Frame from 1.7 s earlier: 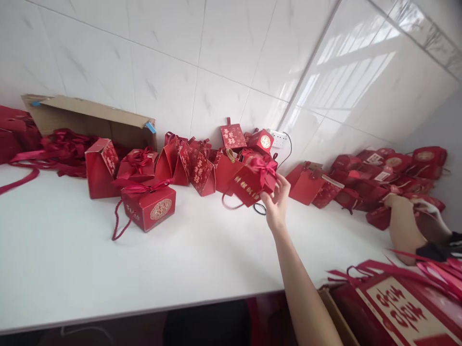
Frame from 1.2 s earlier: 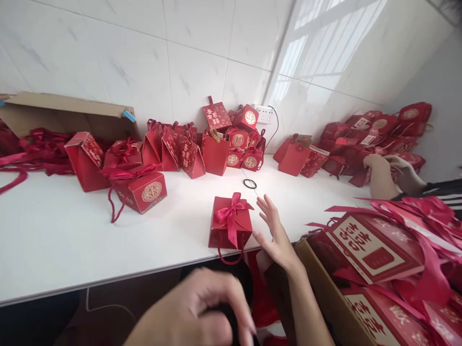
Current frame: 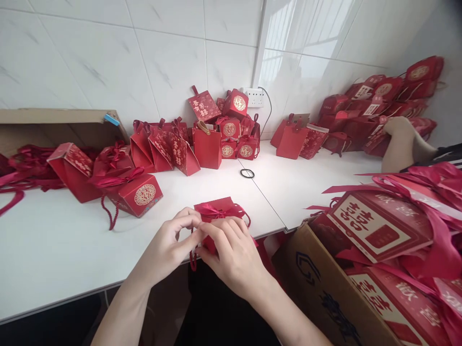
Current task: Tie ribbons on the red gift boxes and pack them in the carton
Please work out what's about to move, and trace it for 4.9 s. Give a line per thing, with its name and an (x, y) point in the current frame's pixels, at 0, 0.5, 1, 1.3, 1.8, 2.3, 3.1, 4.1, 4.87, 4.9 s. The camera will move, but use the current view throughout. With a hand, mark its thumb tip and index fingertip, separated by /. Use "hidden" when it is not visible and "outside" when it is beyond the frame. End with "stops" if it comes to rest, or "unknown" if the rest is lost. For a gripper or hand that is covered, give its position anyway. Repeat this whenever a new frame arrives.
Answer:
red gift box with ribbon bow and cord handle: (218, 223) (224, 231) (223, 231) (226, 234) (228, 233) (225, 234) (221, 234) (224, 234) (257, 226) (265, 225)
left hand: (205, 224)/(200, 237) (221, 218)/(220, 218) (221, 219)/(216, 226) (222, 220)/(217, 226) (224, 224)/(219, 227) (223, 217)/(220, 210) (208, 212)/(197, 228) (205, 216)/(196, 236) (222, 239)/(219, 249) (215, 230)/(210, 238)
right hand: (203, 241)/(197, 222) (215, 250)/(209, 249) (209, 266)/(218, 272) (258, 252)/(246, 242) (247, 233)/(257, 258) (260, 200)/(256, 223) (232, 213)/(245, 229) (243, 214)/(249, 229) (255, 246)/(280, 218) (259, 247)/(287, 219)

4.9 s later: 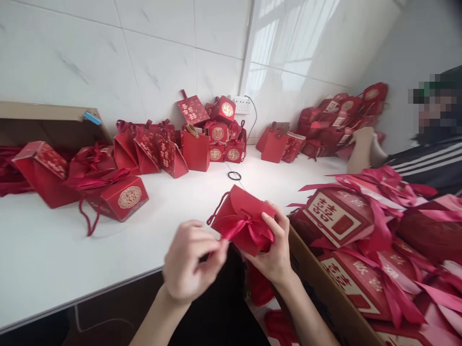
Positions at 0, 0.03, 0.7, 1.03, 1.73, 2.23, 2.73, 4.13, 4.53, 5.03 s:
red gift box with ribbon bow and cord handle: (244, 221) (251, 221) outside outside hidden hidden hidden hidden hidden hidden
red gift box with gold round emblem: (118, 196) (118, 196) (118, 196) (118, 196) (118, 196) (117, 196) (199, 214) (223, 216) (225, 219) (225, 221)
left hand: (212, 233)/(210, 242) (206, 225)/(201, 232) (265, 291)/(265, 296) (262, 291)/(261, 295) (270, 292)/(272, 294) outside/(61, 258) (178, 249)/(164, 221) (222, 200)/(224, 199) (226, 205)/(222, 210) (227, 206)/(222, 211)

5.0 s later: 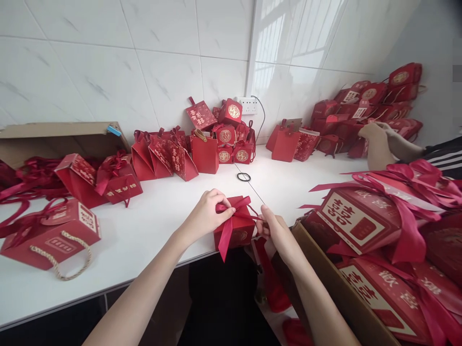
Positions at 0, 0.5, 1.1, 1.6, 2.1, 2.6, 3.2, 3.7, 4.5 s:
left hand: (234, 209)/(229, 213) (223, 200)/(221, 205) (219, 201)/(217, 205) (217, 202)/(214, 207) (209, 208)/(209, 209) (217, 200)/(214, 206) (218, 201)/(216, 205) (209, 199)/(203, 210) (210, 207)/(202, 223)
right hand: (260, 204)/(261, 234) (254, 220)/(260, 236) (239, 197)/(247, 208) (240, 199)/(249, 211) (239, 200)/(248, 212) (239, 200)/(247, 211) (240, 200)/(248, 212) (239, 201)/(249, 213) (240, 226)/(247, 191)

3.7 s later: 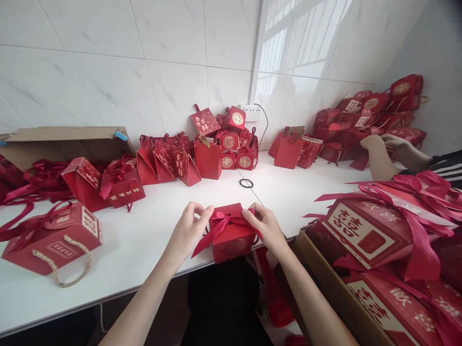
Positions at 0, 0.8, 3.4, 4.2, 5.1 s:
red gift box with gold rope handle: (56, 239) (56, 239) (137, 212) (216, 250) (220, 245)
left hand: (213, 206)/(206, 217) (213, 214)/(205, 230) (156, 206)/(125, 194) (211, 213)/(212, 208) (209, 219)/(207, 228)
right hand: (243, 209)/(252, 221) (244, 235)/(251, 199) (256, 296)/(249, 288) (234, 262)/(241, 210) (256, 250)/(241, 250)

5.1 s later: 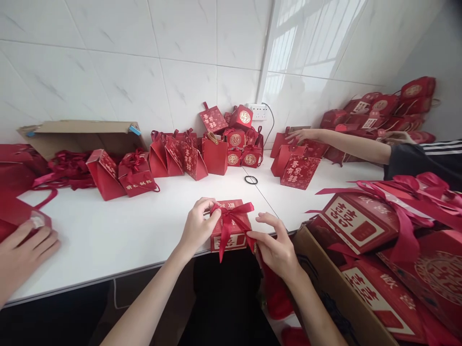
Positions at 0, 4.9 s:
red tapered gift bag with gold characters: (300, 170) (264, 175)
right hand: (260, 236)/(247, 236) (256, 155)/(254, 156)

